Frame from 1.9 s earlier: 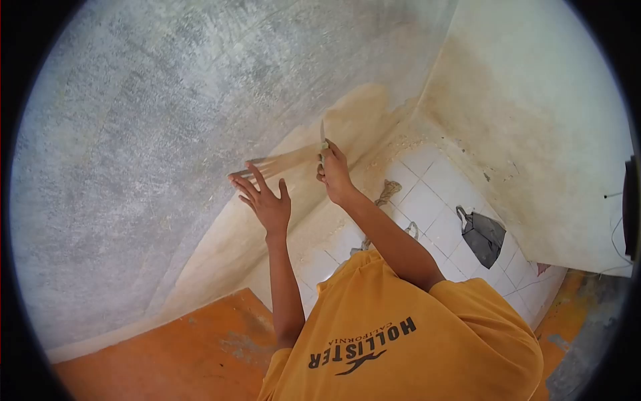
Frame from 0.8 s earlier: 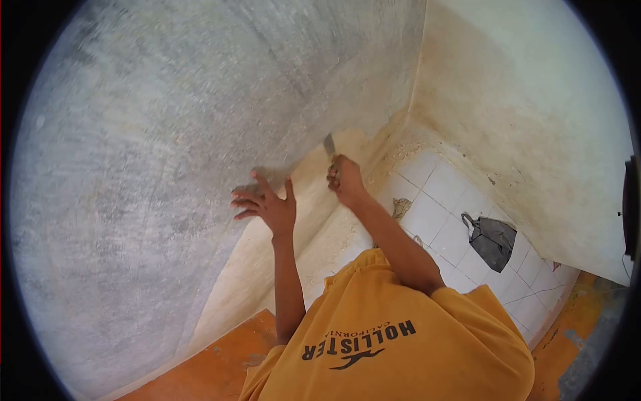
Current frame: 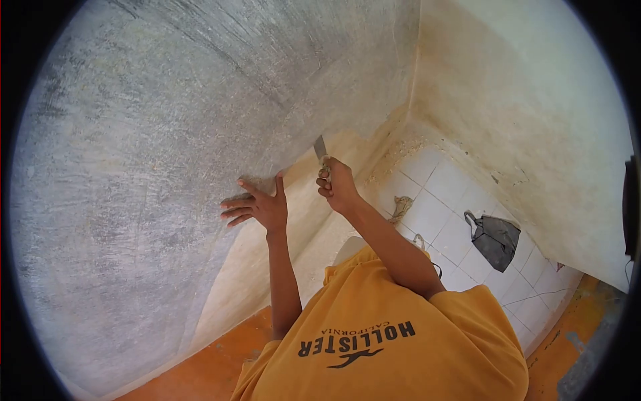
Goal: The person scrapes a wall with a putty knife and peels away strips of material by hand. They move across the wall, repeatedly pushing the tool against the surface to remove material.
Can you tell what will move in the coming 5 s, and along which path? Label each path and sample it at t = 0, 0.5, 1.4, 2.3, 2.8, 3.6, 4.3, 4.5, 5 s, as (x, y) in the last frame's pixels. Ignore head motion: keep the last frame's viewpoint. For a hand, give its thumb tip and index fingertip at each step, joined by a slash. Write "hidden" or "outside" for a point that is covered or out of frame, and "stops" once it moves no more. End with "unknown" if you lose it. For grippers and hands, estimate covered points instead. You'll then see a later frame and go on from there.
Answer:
metal putty knife: (324, 158) (330, 155) (340, 151) (335, 157) (340, 154) (341, 152) (344, 149) (338, 154) (343, 156)
right hand: (324, 161)/(325, 165) (332, 155)/(333, 159) (340, 149)/(341, 154) (338, 154)/(340, 160) (342, 152)/(343, 157) (342, 152)/(343, 156) (344, 148)/(344, 153) (339, 154)/(339, 158) (345, 154)/(340, 157)

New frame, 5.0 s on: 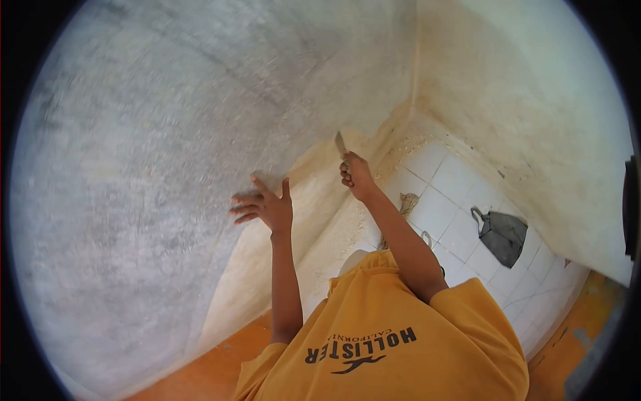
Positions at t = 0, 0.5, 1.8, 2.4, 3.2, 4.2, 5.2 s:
metal putty knife: (344, 154) (321, 182) (271, 226) (271, 223) (266, 232) (270, 229) (269, 227)
left hand: (289, 178)/(250, 174) (275, 246)/(238, 245) (246, 245)/(215, 246) (249, 244)/(218, 245) (248, 249)/(219, 247) (256, 260)/(227, 254) unknown
right hand: (345, 152)/(341, 156) (321, 189)/(319, 181) (270, 232)/(269, 226) (271, 225)/(271, 226) (265, 238)/(264, 240) (270, 230)/(269, 231) (269, 228)/(267, 229)

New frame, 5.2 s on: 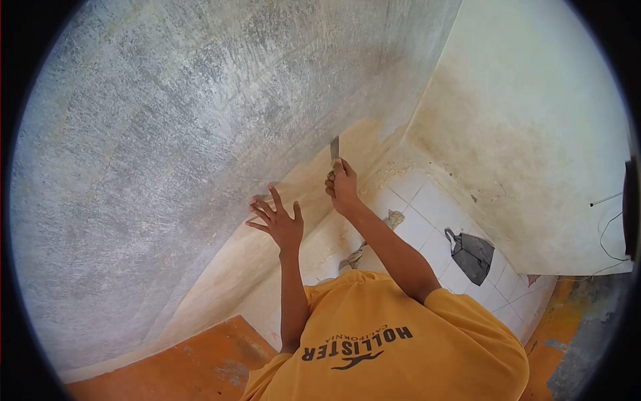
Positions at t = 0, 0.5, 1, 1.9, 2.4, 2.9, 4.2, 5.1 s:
metal putty knife: (335, 160) (343, 157) (338, 160) (350, 147) (343, 156) (344, 154) (346, 151) (358, 141)
right hand: (336, 160)/(331, 163) (342, 155)/(337, 158) (340, 160)/(336, 164) (352, 144)/(348, 150) (342, 159)/(336, 162) (348, 150)/(341, 151) (352, 149)/(347, 153) (360, 141)/(355, 146)

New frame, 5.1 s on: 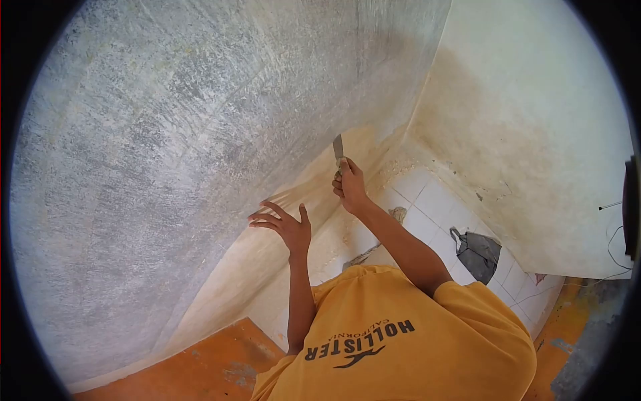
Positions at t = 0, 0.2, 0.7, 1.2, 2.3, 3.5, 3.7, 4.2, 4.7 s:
metal putty knife: (340, 159) (340, 161) (340, 160) (342, 157) (310, 189) (300, 198) (317, 183) (287, 209) (288, 207)
left hand: (302, 205)/(263, 202) (303, 204)/(263, 202) (307, 202)/(268, 197) (312, 194)/(272, 193) (266, 243)/(238, 233) (270, 241)/(240, 231) stops
right hand: (342, 159)/(337, 165) (342, 160)/(337, 163) (346, 157)/(343, 162) (344, 159)/(341, 163) (308, 187)/(306, 183) (303, 201)/(299, 205) (315, 180)/(313, 182) (290, 212)/(285, 214) (291, 206)/(289, 209)

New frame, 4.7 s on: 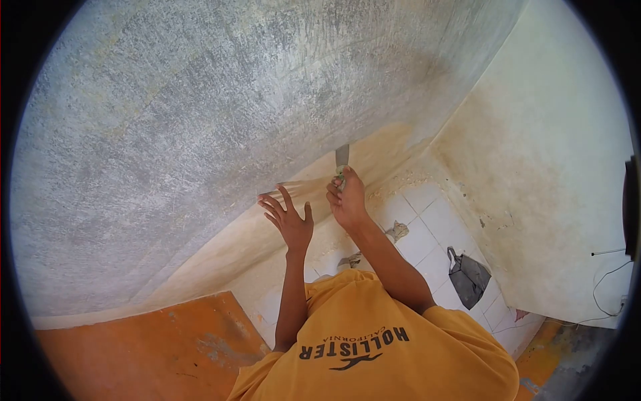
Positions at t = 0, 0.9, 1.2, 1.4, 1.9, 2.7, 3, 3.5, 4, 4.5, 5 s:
metal putty knife: (342, 169) (354, 154) (352, 155) stops
left hand: (308, 204)/(279, 185) (301, 203)/(268, 192) (310, 188)/(275, 186) (315, 185)/(280, 183) (312, 191)/(279, 182) (315, 190)/(279, 181) stops
right hand: (344, 169)/(342, 172) (365, 160)/(352, 151) (365, 161)/(352, 154) (367, 160)/(350, 152) (368, 164)/(349, 154) (362, 167)/(348, 158) (365, 164)/(349, 155) (364, 164)/(350, 155) (361, 168)/(346, 158) (364, 163)/(348, 152) (361, 168)/(351, 159)

